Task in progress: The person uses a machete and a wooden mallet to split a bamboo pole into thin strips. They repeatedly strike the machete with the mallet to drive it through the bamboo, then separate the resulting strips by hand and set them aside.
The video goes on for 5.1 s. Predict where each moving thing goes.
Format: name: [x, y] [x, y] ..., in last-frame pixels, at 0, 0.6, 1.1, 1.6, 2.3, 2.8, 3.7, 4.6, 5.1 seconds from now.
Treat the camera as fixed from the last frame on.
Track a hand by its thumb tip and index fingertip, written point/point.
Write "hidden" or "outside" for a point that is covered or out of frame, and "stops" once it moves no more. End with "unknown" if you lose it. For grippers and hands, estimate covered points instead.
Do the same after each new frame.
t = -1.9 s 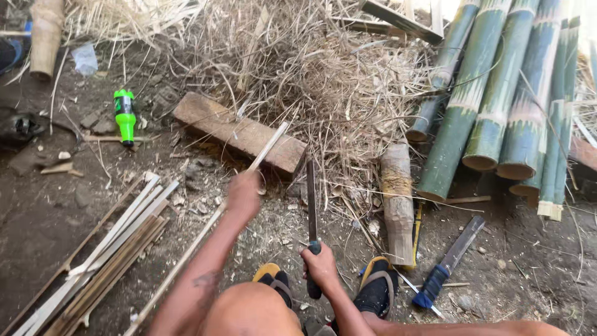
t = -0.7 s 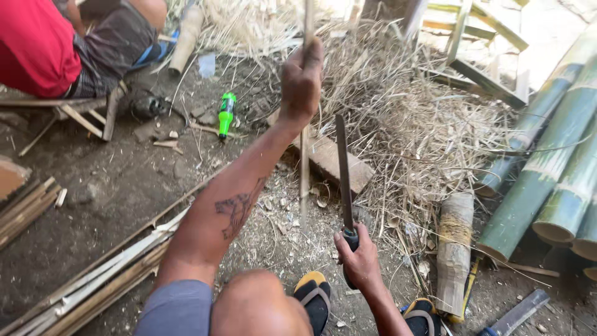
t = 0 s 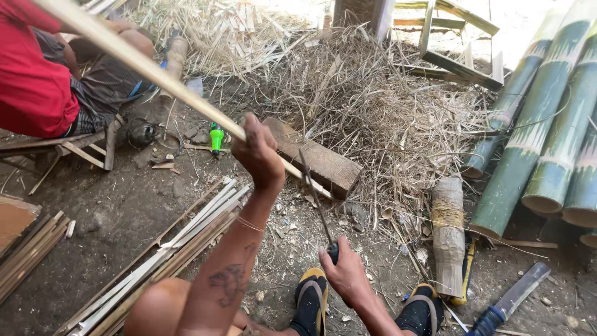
black-handled machete: [323, 220] [318, 229] [313, 217] [319, 219] [320, 215] [324, 195] [331, 208] [347, 203] [352, 214]
thin bamboo strip: [191, 98] [187, 151] [186, 166] [186, 166] [206, 156] [208, 143] [205, 148] [205, 147] [215, 158]
left hand: [246, 118]/[260, 146] [217, 145]/[244, 164] [221, 154]/[237, 180] [209, 148]/[227, 171] [255, 150]/[268, 170] [259, 129]/[272, 148] [238, 132]/[249, 153] [229, 142]/[240, 143] [255, 154]/[270, 165]
right hand: [321, 256]/[330, 258] [316, 251]/[323, 256] [312, 254]/[320, 259] [318, 247]/[324, 254] [324, 245]/[333, 250] [328, 225]/[337, 227] [337, 236]/[342, 236] [347, 235]/[356, 233] [344, 240]/[346, 245]

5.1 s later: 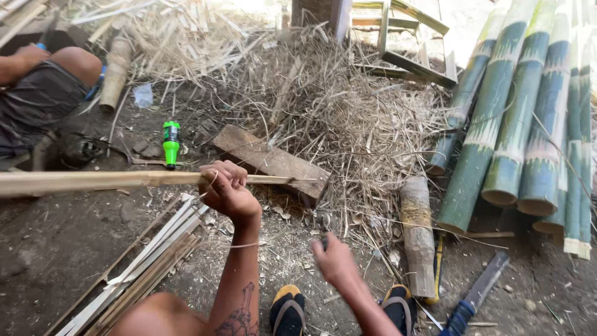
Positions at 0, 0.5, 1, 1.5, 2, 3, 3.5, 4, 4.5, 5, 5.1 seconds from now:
black-handled machete: [323, 219] [284, 217] [322, 211] [330, 220] [322, 203] [331, 214] [300, 189] [315, 206] [328, 196] [299, 190] [287, 192]
thin bamboo strip: [163, 177] [171, 188] [161, 183] [164, 188] [184, 158] [190, 125] [186, 127] [178, 121] [152, 126] [164, 137] [160, 137]
left hand: [212, 170]/[230, 179] [212, 178]/[227, 187] [193, 174]/[215, 187] [208, 164]/[226, 185] [228, 144]/[240, 168] [225, 147]/[247, 144] [225, 146]/[245, 160] [212, 138]/[231, 153] [205, 139]/[224, 153] [212, 143]/[233, 156] [210, 143]/[231, 156]
right hand: [316, 248]/[318, 251] [308, 248]/[310, 251] [324, 244]/[332, 242] [331, 246]/[334, 250] [326, 238]/[326, 242] [334, 240]/[336, 246] [316, 235]/[316, 238] [319, 230]/[319, 231] [332, 225]/[336, 229] [312, 232]/[312, 234] [311, 234]/[311, 236]

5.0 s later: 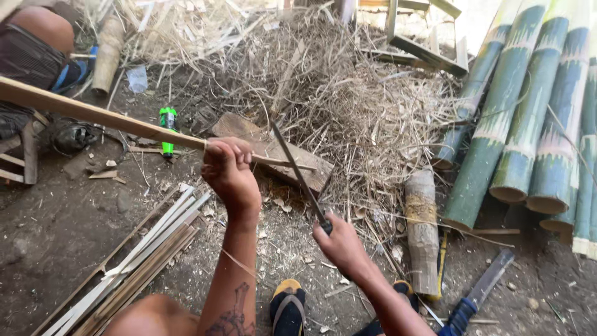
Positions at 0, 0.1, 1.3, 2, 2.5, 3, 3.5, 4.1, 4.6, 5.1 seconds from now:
black-handled machete: [305, 185] [293, 186] [328, 201] [300, 204] [200, 271] [204, 278] [278, 222] [328, 212] [322, 166] [323, 175]
thin bamboo strip: [163, 134] [159, 134] [185, 73] [106, 283] outside [199, 273] stops
thin bamboo strip: hidden hidden hidden hidden hidden outside [99, 315] [289, 186] [297, 158] [301, 175]
left hand: [215, 138]/[238, 151] [214, 138]/[235, 151] [215, 90]/[235, 106] [246, 213]/[246, 209] [139, 316]/[146, 315] outside/[81, 324] [159, 267]/[164, 255] [237, 254]/[228, 241] [265, 200]/[268, 205] [268, 237]/[255, 230]
right hand: [318, 229]/[318, 230] [317, 230]/[317, 232] [332, 229]/[334, 228] [301, 236]/[311, 236] [217, 292]/[230, 286] [224, 303]/[237, 297] [274, 253]/[277, 262] [320, 234]/[319, 242] [339, 193]/[351, 195] [340, 203]/[355, 194]

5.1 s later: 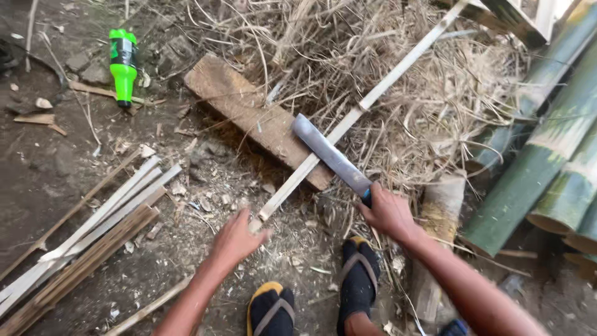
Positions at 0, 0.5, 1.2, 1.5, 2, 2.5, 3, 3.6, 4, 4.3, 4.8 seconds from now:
black-handled machete: [340, 165] [347, 172] [350, 187] [358, 177] [348, 175] [333, 188] [309, 208] [312, 213] [305, 218] [306, 204] [293, 219]
thin bamboo strip: [312, 161] [320, 154] [322, 159] [319, 160] [318, 160] [315, 164] [310, 169] [314, 169] [307, 173] [303, 174] [296, 167]
left hand: [260, 229]/[247, 215] [285, 197]/[276, 195] [271, 218]/[265, 218] [261, 225]/[255, 230] [252, 234]/[245, 240] [258, 227]/[253, 227] [246, 233]/[240, 232] [266, 221]/[253, 217] [242, 230]/[237, 229] [236, 235]/[233, 236] [236, 239]/[232, 241]
right hand: [355, 206]/[374, 198] [357, 204]/[374, 208] [370, 211]/[389, 210] [372, 205]/[391, 204] [371, 198]/[381, 202] [349, 222]/[368, 220] [350, 216]/[367, 216] [351, 209]/[368, 208] [349, 214]/[364, 211] [342, 220]/[356, 215] [335, 231]/[350, 228]

